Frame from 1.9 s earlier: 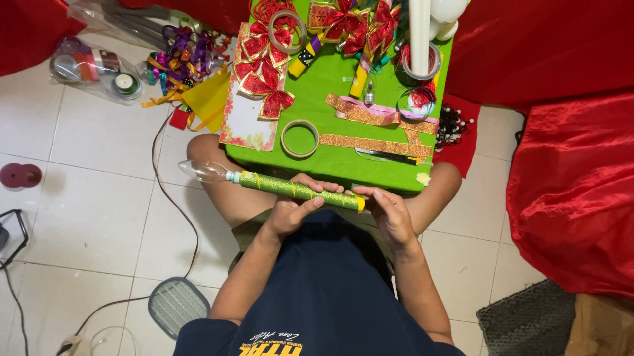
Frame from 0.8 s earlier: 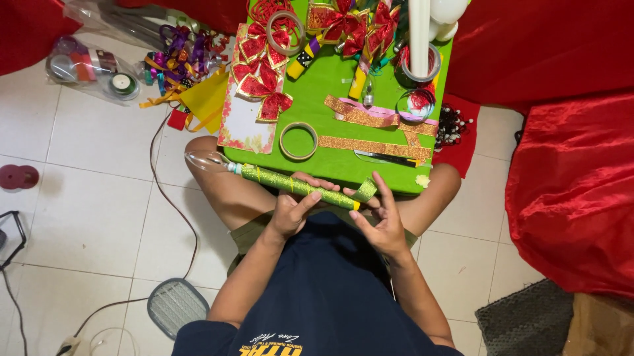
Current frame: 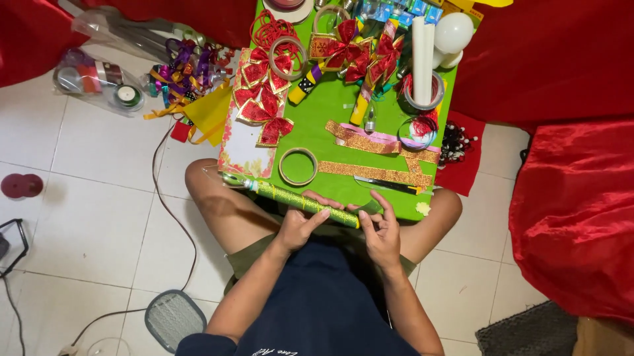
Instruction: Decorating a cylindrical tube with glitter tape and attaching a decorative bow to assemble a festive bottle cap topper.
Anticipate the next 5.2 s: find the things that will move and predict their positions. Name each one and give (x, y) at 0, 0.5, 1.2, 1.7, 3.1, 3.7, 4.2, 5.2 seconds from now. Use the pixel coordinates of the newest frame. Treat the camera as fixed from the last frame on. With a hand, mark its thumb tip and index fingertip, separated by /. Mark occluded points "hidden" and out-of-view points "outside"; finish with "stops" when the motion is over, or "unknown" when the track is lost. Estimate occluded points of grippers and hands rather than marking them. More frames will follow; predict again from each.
green glitter-wrapped tube with bulb tip: (287, 199) (289, 194) (290, 198) (288, 198) (288, 192) (302, 177) (333, 163) (331, 158)
left hand: (331, 213)/(327, 206) (326, 203)/(323, 197) (322, 202)/(319, 195) (320, 204)/(317, 196) (321, 197)/(318, 192) (332, 213)/(322, 185) (360, 206)/(342, 175) (346, 185)/(334, 169)
right hand: (363, 217)/(373, 193) (354, 217)/(347, 210) (345, 223)/(341, 214) (344, 227)/(341, 214) (340, 222)/(335, 212) (353, 215)/(348, 202) (368, 209)/(366, 196) (370, 188)/(364, 183)

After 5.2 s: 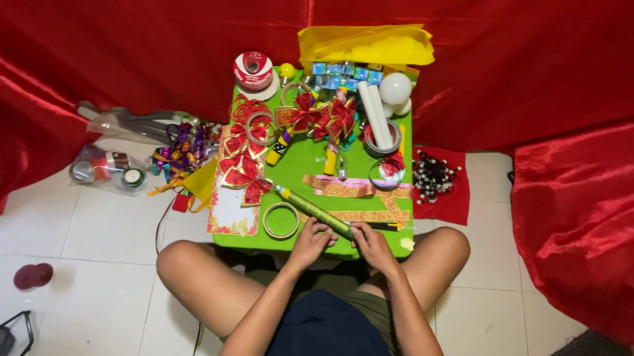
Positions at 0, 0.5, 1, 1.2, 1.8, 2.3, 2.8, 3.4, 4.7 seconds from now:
yellow tape roll: (280, 221) (280, 221) (280, 221) (280, 221) (299, 226) (338, 236) (336, 222) (330, 232) (331, 222)
left hand: (330, 232)/(319, 218) (329, 238)/(330, 226) (319, 235)/(324, 231) (310, 240)/(312, 236) (292, 246)/(292, 244) (311, 239)/(323, 221) (321, 229)/(324, 213) (319, 238)/(326, 223) (312, 224)/(312, 223)
right hand: (353, 232)/(347, 227) (353, 233)/(348, 228) (355, 232)/(352, 228) (360, 229)/(354, 225) (355, 235)/(354, 223) (354, 248)/(351, 232) (347, 234)/(348, 206) (335, 243)/(333, 224) (329, 243)/(328, 234)

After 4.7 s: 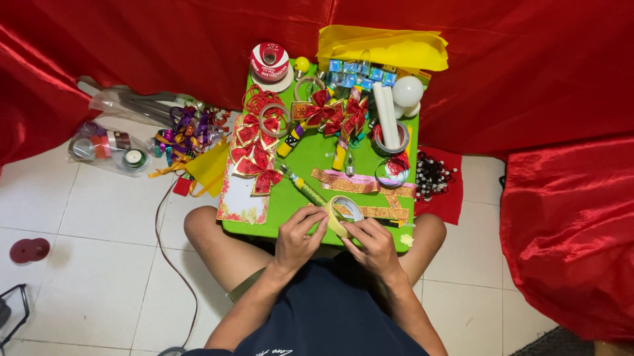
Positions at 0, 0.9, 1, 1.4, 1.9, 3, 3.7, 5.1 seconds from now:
yellow tape roll: (344, 216) (341, 219) (342, 219) (342, 218) (345, 215) (341, 221) (341, 245) (313, 205)
black craft knife: (385, 222) (385, 222) (385, 222) (385, 222) (385, 222) (385, 222) (385, 222) (343, 236)
left hand: (327, 217)/(327, 216) (324, 217)/(323, 215) (323, 218)/(324, 215) (323, 218)/(324, 216) (319, 218)/(322, 211) (321, 220)/(321, 217) (328, 257)/(333, 250) (296, 216)/(311, 227)
right hand: (341, 235)/(340, 227) (339, 236)/(339, 227) (340, 235)/(339, 225) (338, 237)/(338, 227) (345, 232)/(345, 221) (347, 234)/(344, 222) (355, 250)/(347, 232) (354, 245)/(349, 235)

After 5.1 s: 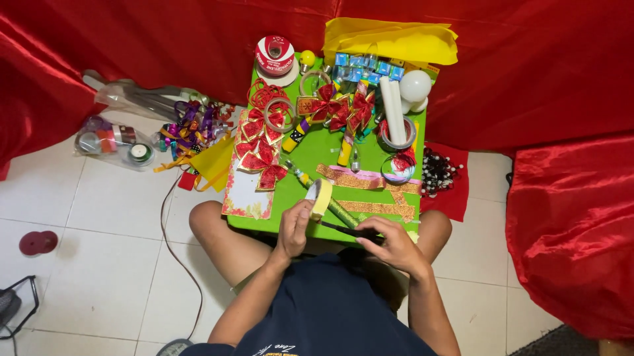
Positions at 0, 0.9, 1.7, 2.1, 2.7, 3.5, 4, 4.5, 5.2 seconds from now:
green glitter-wrapped tube with bulb tip: (329, 203) (329, 203) (329, 203) (329, 203) (329, 203) (329, 203) (329, 203) (329, 203) (334, 190)
yellow tape roll: (318, 199) (322, 201) (321, 202) (325, 199) (279, 185) (306, 200) (316, 204) (277, 201) (274, 205)
black craft knife: (349, 230) (348, 233) (347, 235) (347, 231) (377, 213) (335, 220) (315, 210) stops
left hand: (302, 210)/(317, 221) (326, 219)/(317, 228) (319, 218)/(321, 227) (322, 215)/(325, 227) (279, 200)/(290, 199) (318, 221)/(313, 213) (328, 227)/(322, 219) (288, 221)/(285, 216) (345, 217)/(352, 213)
right hand: (360, 240)/(355, 230) (353, 241)/(349, 231) (351, 241)/(348, 230) (348, 237)/(346, 226) (373, 222)/(376, 213) (325, 229)/(325, 218) (333, 229)/(332, 227) (380, 205)/(378, 202) (375, 213)/(367, 212)

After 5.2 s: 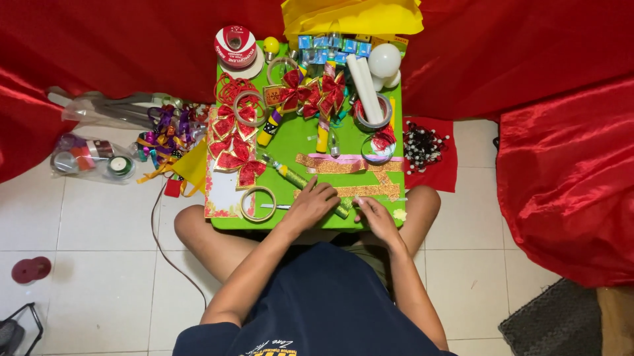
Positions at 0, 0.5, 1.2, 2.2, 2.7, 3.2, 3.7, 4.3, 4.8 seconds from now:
green glitter-wrapped tube with bulb tip: (303, 184) (302, 184) (304, 186) (300, 185) (295, 187) (296, 190) (297, 190) (291, 188) (288, 184)
right hand: (360, 199)/(352, 199) (356, 199)/(346, 205) (348, 220)/(346, 203) (350, 213)/(348, 199) (346, 213)/(340, 197) (343, 216)/(341, 199) (349, 214)/(348, 195) (342, 218)/(339, 197) (339, 219)/(338, 195)

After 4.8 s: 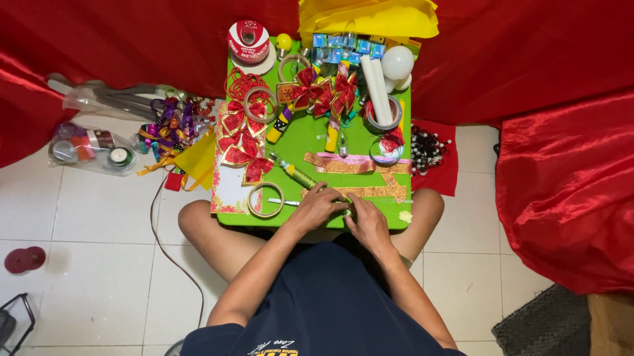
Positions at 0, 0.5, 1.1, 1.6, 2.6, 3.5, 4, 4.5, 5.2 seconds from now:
green glitter-wrapped tube with bulb tip: (309, 183) (310, 182) (311, 184) (312, 184) (312, 178) (312, 184) (313, 185) (326, 173) (301, 193)
left hand: (341, 211)/(347, 208) (341, 210)/(348, 208) (342, 210)/(348, 208) (342, 208)/(347, 203) (318, 197)/(306, 175) (314, 209)/(304, 186) (313, 207)/(305, 186) (311, 211)/(316, 202) (316, 209)/(314, 196)
right hand: (347, 219)/(347, 195) (349, 216)/(348, 198) (346, 218)/(349, 196) (341, 220)/(349, 197) (340, 222)/(338, 213) (326, 220)/(327, 208) (327, 219)/(331, 206) (335, 213)/(338, 203) (325, 236)/(326, 209)

